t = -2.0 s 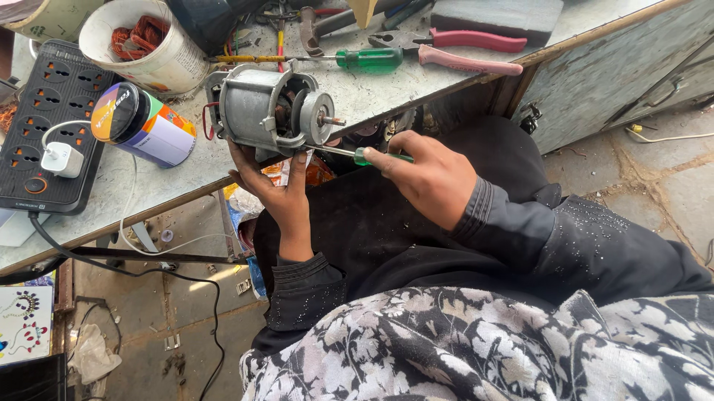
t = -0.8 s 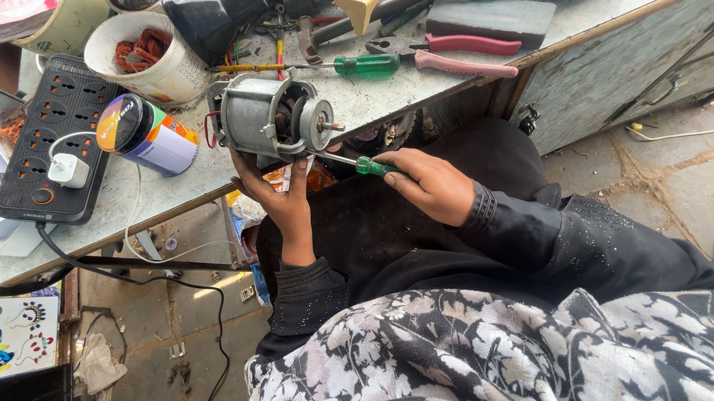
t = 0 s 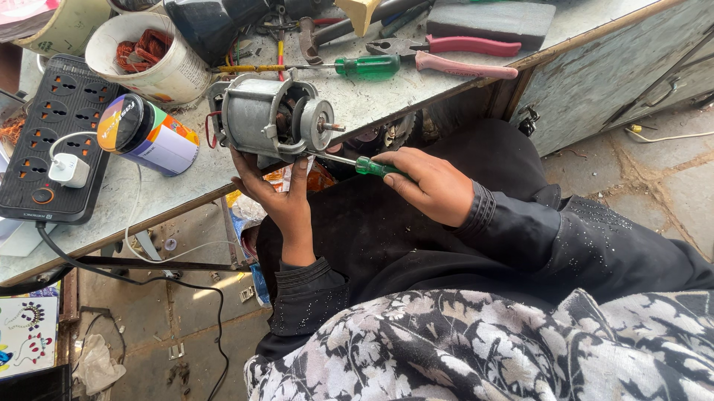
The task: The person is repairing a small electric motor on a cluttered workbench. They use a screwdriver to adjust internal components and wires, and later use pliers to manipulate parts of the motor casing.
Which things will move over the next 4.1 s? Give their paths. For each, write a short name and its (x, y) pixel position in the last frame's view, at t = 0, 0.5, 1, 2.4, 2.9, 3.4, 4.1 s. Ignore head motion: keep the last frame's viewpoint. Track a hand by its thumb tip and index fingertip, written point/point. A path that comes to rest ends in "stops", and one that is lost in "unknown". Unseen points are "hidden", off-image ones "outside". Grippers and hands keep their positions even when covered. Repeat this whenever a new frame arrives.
green-handled screwdriver with bare steel shaft: (368, 166) (364, 164) (361, 168) (355, 178) (354, 176) (358, 173) (361, 170)
right hand: (388, 180)/(375, 158) (383, 185)/(374, 145) (375, 189)/(366, 151) (368, 197)/(356, 166) (372, 196)/(360, 171) (378, 194)/(368, 168) (382, 190)/(362, 162)

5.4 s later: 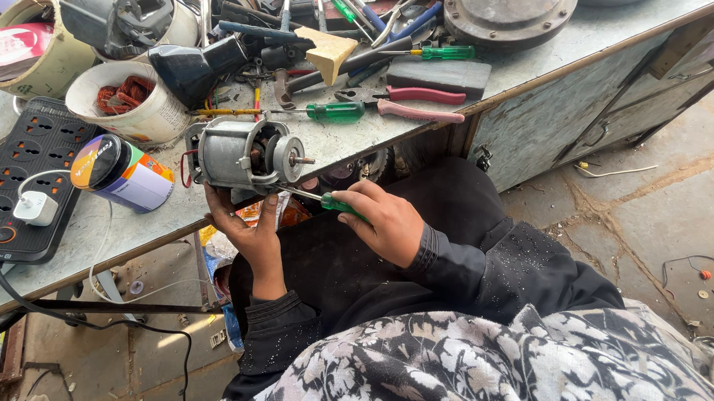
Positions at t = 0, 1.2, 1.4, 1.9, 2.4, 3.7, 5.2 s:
small silver electric motor: (243, 154) (247, 152) (249, 149) (252, 149) (249, 149) (233, 166) (233, 155)
green-handled screwdriver with bare steel shaft: (330, 200) (332, 200) (334, 197) (340, 197) (373, 192) (370, 167) (338, 206)
left hand: (275, 196)/(208, 186) (277, 195)/(211, 184) (279, 193)/(213, 181) (281, 193)/(214, 182) (274, 191)/(211, 178) (211, 185)/(191, 151) (256, 188)/(182, 174)
right hand: (342, 221)/(334, 195) (347, 216)/(341, 194) (353, 214)/(340, 195) (353, 215)/(346, 196) (391, 201)/(381, 179) (383, 189)/(373, 155) (353, 225)/(337, 194)

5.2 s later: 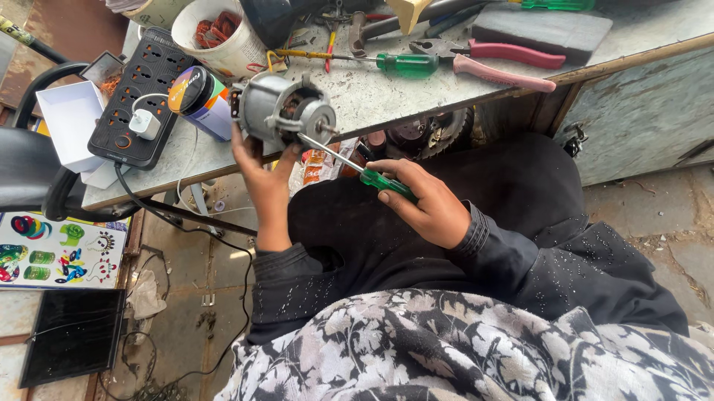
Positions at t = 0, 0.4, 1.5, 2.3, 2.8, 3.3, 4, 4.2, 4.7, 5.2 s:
small silver electric motor: (282, 110) (273, 97) (273, 108) (278, 117) (285, 121) (286, 120) (284, 120) (280, 125) (268, 127) (265, 124)
green-handled screwdriver with bare steel shaft: (369, 177) (378, 168) (365, 177) (353, 182) (341, 179) (335, 176) (344, 170) (330, 171) (321, 175) (313, 171)
left hand: (299, 146)/(235, 123) (264, 114)/(202, 106) (263, 112)/(247, 94) (278, 140)/(230, 113) (290, 158)/(247, 127) (288, 157)/(240, 125) (287, 155)/(242, 125) (284, 160)/(237, 127) (325, 169)/(314, 157) (317, 161)/(312, 155)
right hand: (381, 198)/(370, 164) (387, 188)/(381, 153) (378, 198)/(366, 163) (366, 204)/(352, 171) (351, 199)/(341, 170) (344, 198)/(336, 169) (354, 199)/(331, 158) (348, 209)/(331, 180) (338, 206)/(317, 184) (342, 206)/(336, 169)

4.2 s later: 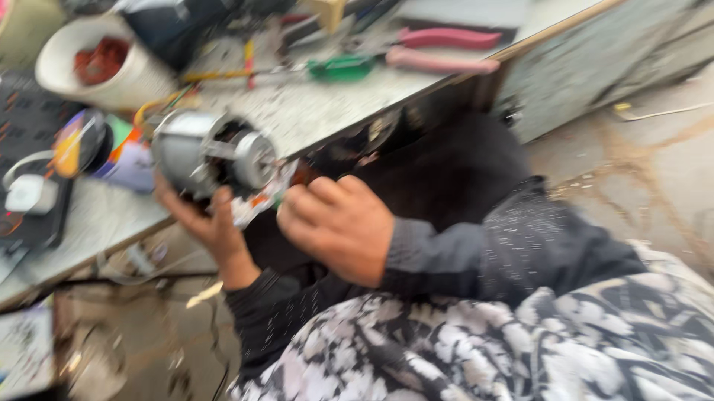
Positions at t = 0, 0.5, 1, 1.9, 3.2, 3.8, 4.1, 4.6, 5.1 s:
small silver electric motor: (212, 154) (195, 161) (190, 158) (190, 156) (178, 162) stops
green-handled screwdriver with bare steel shaft: (281, 200) (272, 204) (262, 204) (268, 210) (280, 196) (269, 199) (271, 196) (278, 200) (277, 200)
left hand: (225, 191)/(159, 162) (274, 192)/(260, 181) (264, 185)/(257, 179) (257, 189)/(253, 185) (257, 191)/(267, 190) (250, 196)/(255, 183) (254, 200)/(260, 179) (264, 196)/(264, 178) (266, 199)/(266, 178)
right hand: (310, 238)/(284, 210) (298, 234)/(269, 217) (303, 234)/(287, 197) (313, 243)/(299, 209) (318, 219)/(286, 216) (309, 227)/(282, 204) (311, 226)/(283, 198) (316, 225)/(280, 208) (309, 230)/(282, 198)

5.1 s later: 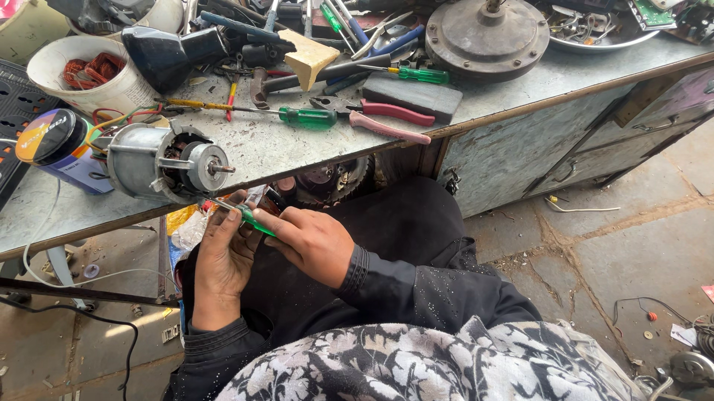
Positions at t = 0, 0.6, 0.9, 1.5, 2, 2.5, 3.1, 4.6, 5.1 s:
left hand: (236, 213)/(240, 194) (237, 215)/(240, 194) (238, 217)/(240, 195) (240, 209)/(245, 189) (245, 209)/(251, 189) (244, 210)/(252, 186) (247, 206)/(253, 183) (226, 212)/(229, 191) (226, 210)/(229, 188)
right hand: (272, 244)/(253, 210) (276, 243)/(255, 209) (268, 248)/(262, 203) (280, 233)/(252, 207) (274, 237)/(265, 203) (277, 235)/(262, 203) (278, 228)/(265, 198) (261, 234)/(258, 197) (260, 240)/(256, 200)

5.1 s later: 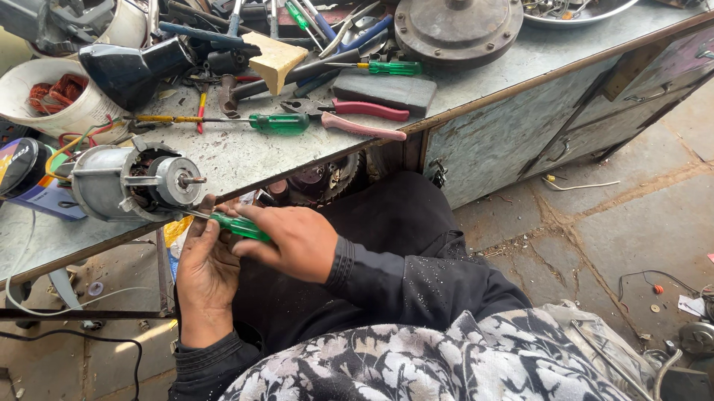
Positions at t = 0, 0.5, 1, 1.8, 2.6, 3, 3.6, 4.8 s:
green-handled screwdriver with bare steel shaft: (222, 221) (225, 218) (232, 221) (240, 220) (229, 216) stops
left hand: (209, 222)/(211, 199) (213, 220)/(215, 197) (218, 220)/(217, 196) (226, 221)/(225, 198) (214, 216)/(215, 196) stops
right hand: (242, 249)/(233, 210) (245, 249)/(237, 207) (250, 245)/(249, 211) (256, 244)/(246, 208) (252, 243)/(239, 205) (251, 246)/(240, 208) (256, 237)/(243, 205) (255, 240)/(243, 206)

